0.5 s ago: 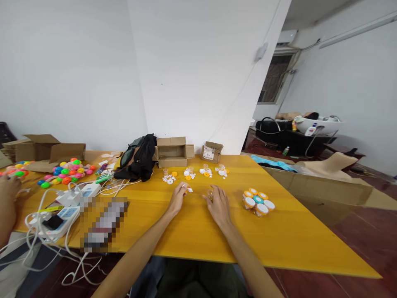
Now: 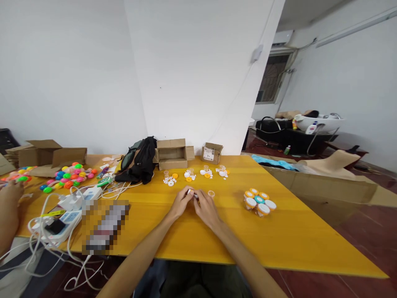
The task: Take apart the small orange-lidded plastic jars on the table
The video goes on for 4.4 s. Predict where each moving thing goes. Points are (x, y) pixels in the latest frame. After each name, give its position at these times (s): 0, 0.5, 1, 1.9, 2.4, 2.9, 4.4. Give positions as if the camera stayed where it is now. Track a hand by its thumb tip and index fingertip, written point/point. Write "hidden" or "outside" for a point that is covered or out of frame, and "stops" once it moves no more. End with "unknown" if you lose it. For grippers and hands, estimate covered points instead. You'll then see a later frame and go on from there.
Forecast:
left hand: (195, 191)/(195, 196) (196, 192)/(193, 200) (195, 191)/(191, 199) (195, 198)/(191, 194) (191, 204)/(189, 197) (194, 200)/(195, 197) (197, 197)/(196, 193)
right hand: (195, 197)/(189, 197) (195, 198)/(190, 201) (193, 198)/(188, 200) (196, 195)/(193, 198) (197, 195)/(196, 197) (198, 201)/(194, 200) (196, 193)/(196, 205)

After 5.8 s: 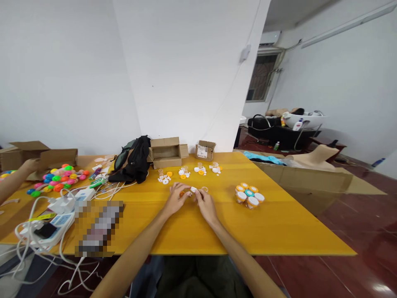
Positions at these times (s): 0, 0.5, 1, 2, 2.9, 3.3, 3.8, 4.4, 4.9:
small white plastic gear: hidden hidden hidden hidden hidden hidden (193, 194) (192, 202) (192, 202)
left hand: (190, 193)/(193, 190) (189, 190)/(190, 189) (192, 193)/(192, 191) (190, 195)/(194, 193) (192, 194)/(193, 194) (193, 194)/(193, 195) (189, 198)/(194, 197) (184, 199)/(188, 194) (190, 195)/(191, 189)

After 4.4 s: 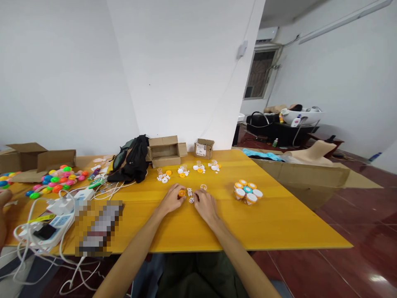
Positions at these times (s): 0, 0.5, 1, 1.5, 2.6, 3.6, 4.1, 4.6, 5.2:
left hand: (183, 197)/(188, 193) (189, 193)/(190, 187) (191, 195)/(192, 187) (191, 194)/(191, 188) (190, 190)/(189, 186) (178, 195)/(181, 190) (189, 192)/(192, 191) stops
right hand: (194, 195)/(191, 198) (188, 190)/(186, 194) (191, 190)/(188, 191) (190, 191)/(189, 191) (190, 191)/(188, 191) (193, 188)/(192, 188) (193, 189)/(190, 188) (193, 189)/(189, 190) (193, 189)/(189, 192)

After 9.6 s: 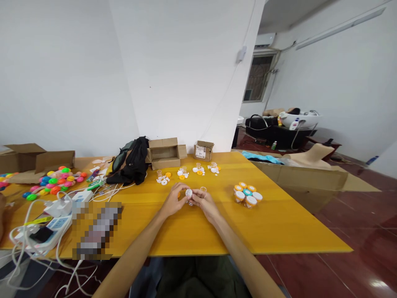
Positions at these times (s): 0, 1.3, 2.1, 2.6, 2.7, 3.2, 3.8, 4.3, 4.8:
white plastic disc: (189, 193) (189, 194) (187, 195) (183, 202) (182, 202) (182, 202) (182, 202) (182, 202) hidden
left hand: (189, 196)/(191, 192) (188, 197)/(191, 197) (188, 196)/(188, 201) (185, 193)/(186, 198) (184, 193)/(186, 197) (184, 193)/(187, 198) (175, 186)/(181, 187) (179, 191)/(183, 190) (190, 199)/(192, 190)
right hand: (190, 195)/(188, 193) (188, 194)/(186, 196) (188, 195)/(185, 196) (195, 194)/(189, 194) (195, 195)/(189, 195) (197, 196)/(191, 198) (206, 186)/(204, 183) (200, 194)/(195, 188) (199, 191)/(196, 185)

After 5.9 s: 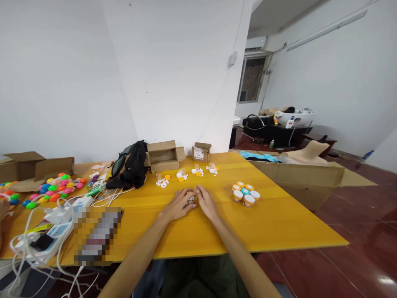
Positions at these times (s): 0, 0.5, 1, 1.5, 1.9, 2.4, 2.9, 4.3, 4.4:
orange jar lid: (179, 196) (179, 196) (179, 196) (180, 197) (179, 196) (182, 193) hidden (146, 198) (146, 198)
white plastic disc: hidden hidden (181, 204) (180, 204) (178, 204) (179, 203) hidden (147, 205) (147, 205)
left hand: (194, 205)/(198, 196) (193, 205)/(195, 202) (179, 201)/(179, 188) (165, 207)/(166, 204) (166, 208)/(166, 206) (165, 208)/(167, 206) (162, 205)/(165, 207) (163, 220)/(165, 207) (163, 219)/(164, 206)
right hand: (197, 190)/(193, 187) (188, 195)/(190, 186) (181, 212)/(182, 190) (172, 216)/(176, 197) (170, 211)/(174, 196) (173, 193)/(178, 189) (164, 199)/(165, 193) (139, 184)/(136, 190) (141, 183)/(136, 187)

